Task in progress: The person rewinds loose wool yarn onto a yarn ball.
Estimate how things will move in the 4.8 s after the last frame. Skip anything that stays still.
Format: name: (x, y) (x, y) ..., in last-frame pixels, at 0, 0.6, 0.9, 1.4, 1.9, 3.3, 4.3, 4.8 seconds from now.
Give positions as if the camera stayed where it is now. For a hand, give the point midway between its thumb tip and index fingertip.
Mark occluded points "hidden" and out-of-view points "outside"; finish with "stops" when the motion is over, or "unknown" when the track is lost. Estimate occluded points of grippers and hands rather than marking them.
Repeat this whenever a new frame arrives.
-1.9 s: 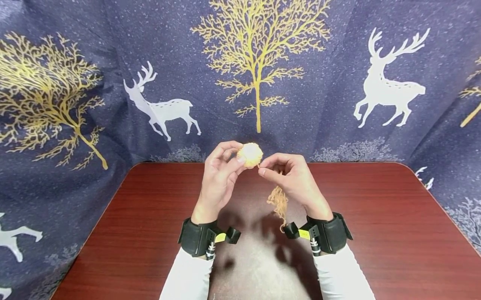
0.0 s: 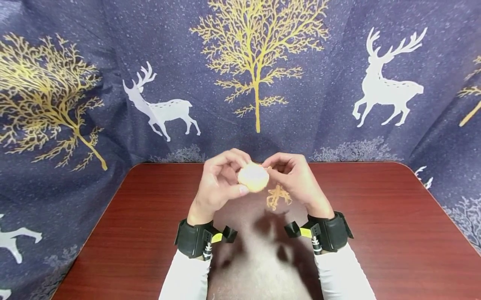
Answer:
pale orange yarn ball: (253, 178) (241, 162) (258, 194) (258, 184) (243, 156) (242, 154) (240, 157) (241, 159)
tangle of loose orange yarn: (278, 196) (279, 198) (288, 192) (284, 190) (274, 193) (273, 196) (280, 193) (280, 192)
left hand: (247, 177) (240, 164) (255, 195) (253, 185) (241, 158) (233, 155) (239, 154) (243, 158)
right hand: (261, 171) (262, 175) (276, 163) (266, 163) (259, 182) (257, 172) (264, 170) (265, 169)

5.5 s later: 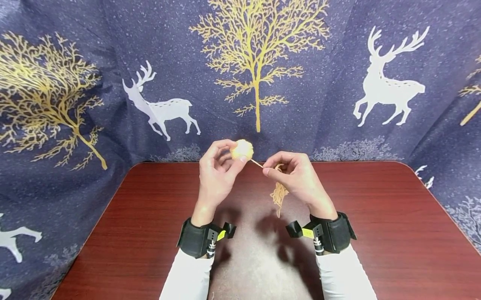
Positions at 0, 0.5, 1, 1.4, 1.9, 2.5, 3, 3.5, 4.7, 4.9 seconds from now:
pale orange yarn ball: (242, 151) (243, 153) (260, 185) (267, 184) (244, 155) (253, 186) (265, 184) (242, 155) (253, 163) (249, 155)
left hand: (240, 152) (243, 153) (260, 188) (264, 188) (242, 157) (255, 187) (260, 187) (241, 157) (248, 167) (246, 158)
right hand: (264, 170) (263, 173) (271, 167) (269, 167) (258, 180) (274, 164) (271, 162) (259, 179) (263, 171) (259, 173)

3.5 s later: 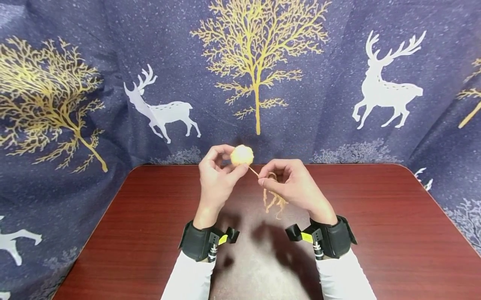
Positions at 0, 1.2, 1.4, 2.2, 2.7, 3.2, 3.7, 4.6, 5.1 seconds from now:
pale orange yarn ball: (242, 157) (253, 165) (249, 156) (264, 191) (257, 170) (242, 162) (261, 194) (250, 157) (259, 191)
tangle of loose orange yarn: (274, 197) (284, 196) (280, 198) (287, 192) (282, 196) (278, 186) (290, 190) (275, 190) (288, 178)
left hand: (241, 159) (249, 169) (246, 160) (262, 193) (253, 172) (242, 165) (259, 196) (248, 160) (257, 193)
right hand: (260, 181) (263, 173) (259, 175) (271, 167) (261, 174) (260, 176) (271, 167) (260, 176) (274, 165)

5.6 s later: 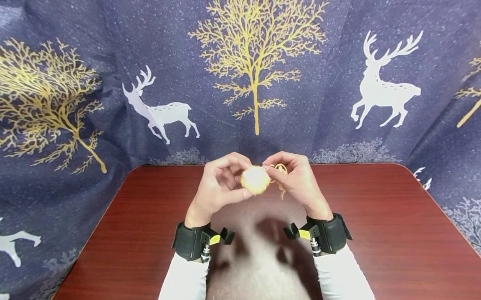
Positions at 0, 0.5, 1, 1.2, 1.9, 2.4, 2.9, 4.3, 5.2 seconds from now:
pale orange yarn ball: (256, 180) (238, 156) (259, 199) (265, 202) (242, 155) (249, 170) (268, 199) (267, 207) (242, 155)
tangle of loose orange yarn: (280, 175) (274, 176) (288, 172) (289, 170) (275, 177) (283, 173) (289, 170) (288, 167) (281, 168)
left hand: (251, 182) (238, 159) (257, 199) (262, 205) (239, 158) (248, 173) (264, 200) (263, 207) (237, 158)
right hand: (263, 168) (258, 176) (272, 166) (274, 163) (260, 178) (268, 168) (275, 156) (279, 154) (269, 159)

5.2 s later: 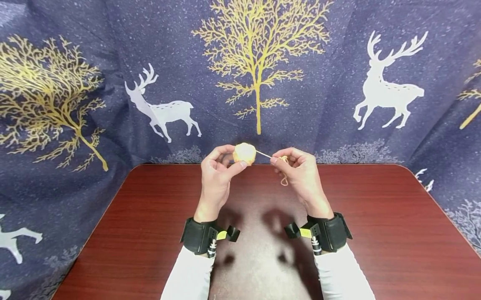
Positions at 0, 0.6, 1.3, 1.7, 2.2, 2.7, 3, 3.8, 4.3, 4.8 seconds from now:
pale orange yarn ball: (244, 154) (240, 153) (249, 170) (261, 192) (266, 202) (260, 187) (242, 171) (228, 154) (263, 197) (267, 193)
tangle of loose orange yarn: (283, 167) (279, 170) (281, 170) (281, 172) (285, 169) (294, 165) (290, 164) (290, 174) (301, 164) (290, 166)
left hand: (240, 157) (237, 155) (248, 173) (260, 194) (265, 203) (258, 187) (235, 170) (226, 156) (260, 198) (263, 195)
right hand: (271, 159) (265, 168) (268, 168) (269, 170) (273, 166) (281, 160) (281, 164) (278, 177) (288, 160) (277, 164)

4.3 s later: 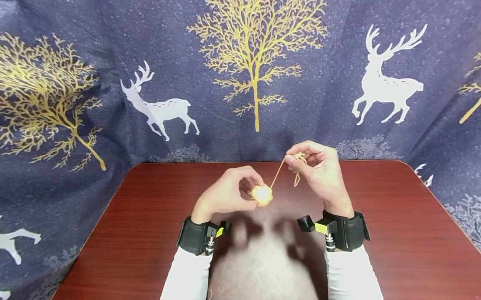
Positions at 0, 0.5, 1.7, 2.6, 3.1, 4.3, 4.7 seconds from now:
pale orange yarn ball: (262, 195) (265, 190) (243, 153) (264, 187) (260, 170) (263, 193) (260, 177)
tangle of loose orange yarn: (299, 161) (289, 163) (271, 171) (285, 166) (277, 175) (281, 161) (278, 164)
left hand: (259, 196) (261, 192) (240, 152) (264, 189) (256, 173) (261, 195) (254, 182)
right hand: (287, 157) (275, 161) (257, 174) (273, 163) (263, 168) (272, 162) (264, 164)

